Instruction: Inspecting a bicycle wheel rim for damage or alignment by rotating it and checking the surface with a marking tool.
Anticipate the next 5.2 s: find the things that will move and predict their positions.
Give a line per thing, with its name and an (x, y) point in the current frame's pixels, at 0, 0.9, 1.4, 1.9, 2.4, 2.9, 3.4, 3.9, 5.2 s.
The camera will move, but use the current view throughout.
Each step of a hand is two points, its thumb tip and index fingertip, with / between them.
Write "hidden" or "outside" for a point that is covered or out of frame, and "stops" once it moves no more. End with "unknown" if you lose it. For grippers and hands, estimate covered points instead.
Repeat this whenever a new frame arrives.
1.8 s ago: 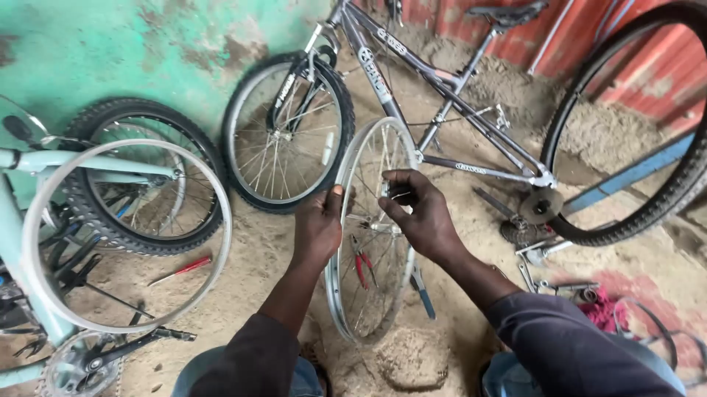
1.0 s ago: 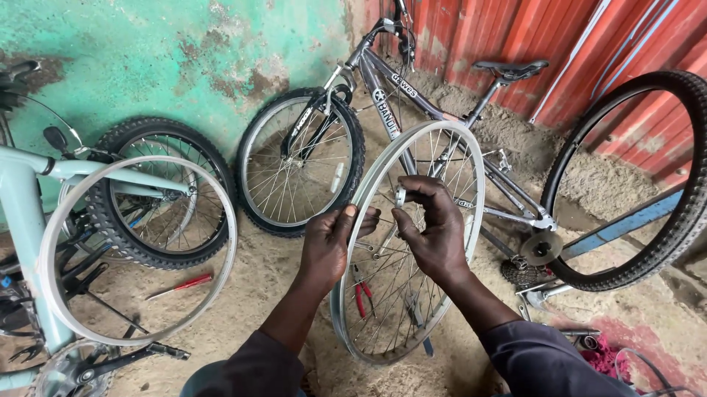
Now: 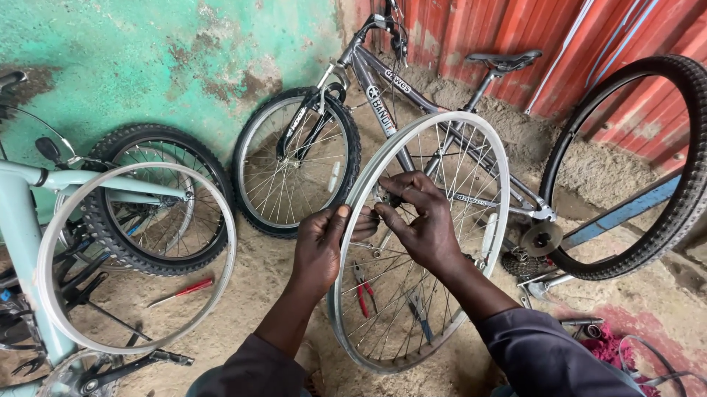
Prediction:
silver spoked wheel without tire: (421, 243) (412, 244) (369, 256) (368, 261) (374, 260) (372, 243) (387, 234) stops
small round metal spoke key: (382, 195) (386, 199) (377, 210) (369, 214) (357, 211) (358, 196) (382, 185) (380, 190) (371, 192)
left hand: (343, 208)/(366, 209) (350, 210)/(370, 214) (392, 223)/(351, 199) (368, 226)/(367, 206) (364, 218)/(354, 200) (344, 192)/(349, 197) (366, 182)/(371, 184) (371, 183)/(371, 193) (361, 182)/(361, 193)
right hand: (378, 207)/(381, 182) (381, 206)/(384, 182) (371, 214)/(374, 194) (365, 221)/(365, 204) (356, 217)/(356, 206) (355, 203)/(361, 190) (380, 187)/(382, 176) (387, 182)/(382, 204) (369, 198)/(371, 185)

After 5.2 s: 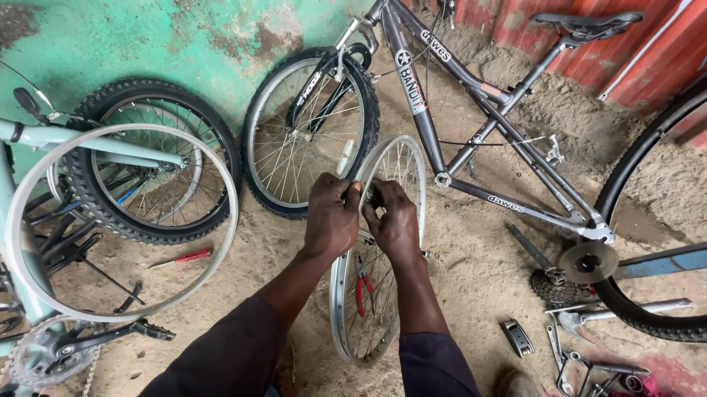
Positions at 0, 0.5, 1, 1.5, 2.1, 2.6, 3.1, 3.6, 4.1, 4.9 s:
silver spoked wheel without tire: (379, 249) (376, 247) (377, 247) (379, 249) (376, 248) (374, 247) (381, 250) (380, 254) (356, 266) (354, 279)
small round metal spoke key: (370, 194) (371, 194) (376, 193) (380, 196) (377, 198) (376, 195) (383, 202) (381, 199) (354, 216) (347, 240)
left hand: (356, 183)/(355, 196) (354, 184)/(349, 187) (367, 185)/(365, 195) (369, 185)/(370, 202) (363, 190)/(367, 191) (356, 188)/(359, 193) (367, 192)/(368, 206) (361, 192)/(362, 202) (352, 213)/(335, 227) (343, 235)/(333, 227)
right hand: (368, 202)/(372, 186) (369, 200)/(362, 205) (387, 189)/(365, 213) (373, 205)/(389, 185) (375, 201)/(373, 194) (389, 200)/(369, 213) (375, 214)/(384, 193) (373, 202)/(375, 203) (354, 220)/(353, 210) (340, 246)/(333, 237)

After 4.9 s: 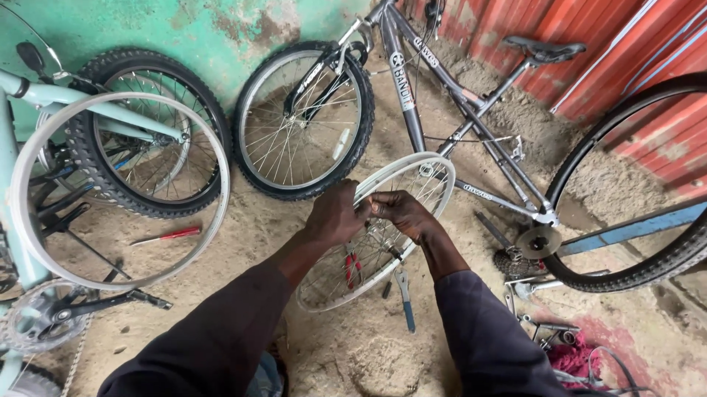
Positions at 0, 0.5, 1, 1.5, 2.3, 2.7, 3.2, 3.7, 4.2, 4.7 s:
silver spoked wheel without tire: (376, 235) (372, 229) (370, 227) (370, 227) (376, 226) (376, 228) (371, 226) (370, 227) (379, 230) (390, 231)
small round metal spoke key: (371, 202) (371, 189) (369, 186) (379, 181) (384, 184) (388, 185) (382, 186) (377, 187) (401, 195) (411, 195)
left hand: (370, 197)/(357, 193) (368, 192)/(360, 181) (368, 193)/(356, 175) (372, 177)/(355, 171) (378, 189)/(367, 178) (379, 188)/(367, 185) (379, 178)/(366, 179) (369, 193)/(368, 169) (397, 200)/(388, 181) (394, 203)/(395, 185)
right hand: (366, 206)/(359, 200) (357, 197)/(361, 197) (360, 197)/(365, 191) (368, 192)/(372, 179) (392, 177)/(376, 200) (384, 179)/(384, 183) (373, 193)/(381, 187) (378, 199)/(391, 204) (407, 198)/(388, 191) (408, 198)/(394, 204)

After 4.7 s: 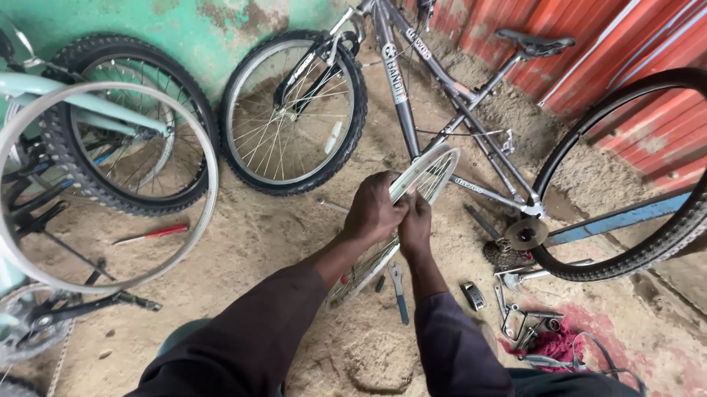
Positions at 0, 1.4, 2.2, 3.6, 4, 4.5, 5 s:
silver spoked wheel without tire: (392, 227) (371, 220) (383, 245) (399, 222) (385, 200) (372, 198) (372, 201)
small round metal spoke key: (411, 191) (403, 187) (438, 212) (439, 169) (382, 162) (372, 147) (375, 150)
left hand: (397, 200)/(397, 182) (373, 186)/(365, 172) (398, 175)/(395, 204) (392, 171)/(385, 205) (366, 145)/(362, 136) (355, 140)/(352, 148) (358, 140)/(356, 150)
right hand: (408, 194)/(394, 201) (405, 189)/(394, 179) (429, 223)/(431, 209) (428, 175)/(444, 163) (371, 168)/(385, 153) (361, 154)/(375, 140) (363, 156)/(380, 145)

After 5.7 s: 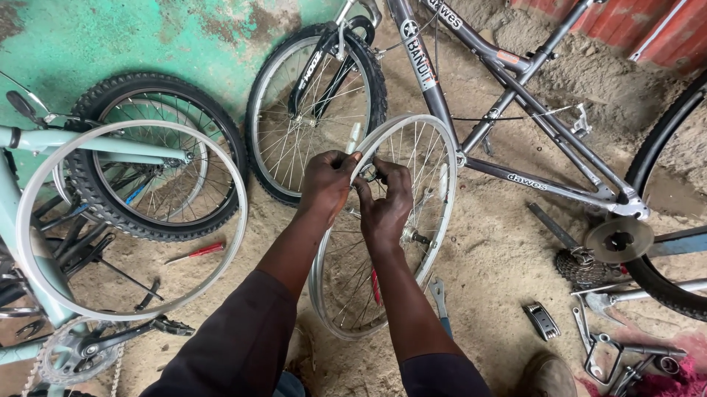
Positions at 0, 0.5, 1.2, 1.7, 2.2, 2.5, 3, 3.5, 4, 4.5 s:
left hand: (360, 153)/(358, 164) (359, 155)/(357, 170) (350, 152)/(352, 166) (357, 154)/(357, 165) (347, 157)/(356, 164) (350, 156)/(356, 163) (342, 158)/(351, 163) (348, 158)/(360, 164) (339, 158)/(352, 176) (358, 151)/(369, 160)
right hand: (353, 177)/(374, 161) (351, 179)/(369, 160) (363, 175)/(364, 164) (362, 174)/(365, 164) (356, 175)/(361, 164) (363, 180)/(360, 171) (362, 182)/(362, 179) (371, 183)/(366, 180) (361, 186)/(357, 181) (374, 176)/(363, 173)

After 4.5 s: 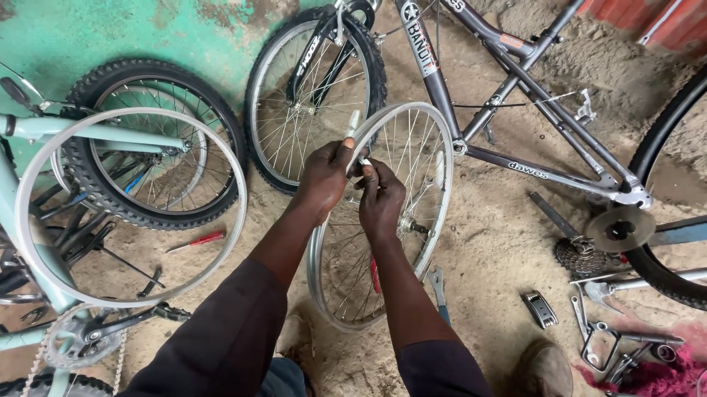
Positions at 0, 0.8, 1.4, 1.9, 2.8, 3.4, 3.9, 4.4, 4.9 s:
small round metal spoke key: (365, 162) (368, 159) (363, 160) (361, 159) (365, 161) (363, 166) (363, 165) (395, 167) (395, 145)
left hand: (351, 137)/(363, 147) (354, 144)/(362, 162) (347, 144)/(358, 154) (340, 145)/(350, 166) (347, 146)/(359, 158) (348, 143)/(357, 154) (357, 145)/(364, 163) (338, 156)/(348, 133) (358, 142)/(366, 166)
right hand: (367, 164)/(356, 160) (372, 154)/(360, 174) (350, 170)/(367, 144) (351, 174)/(361, 177) (368, 161)/(360, 164) (352, 169)/(368, 156) (360, 170)/(364, 151) (399, 171)/(390, 161) (394, 154)/(393, 153)

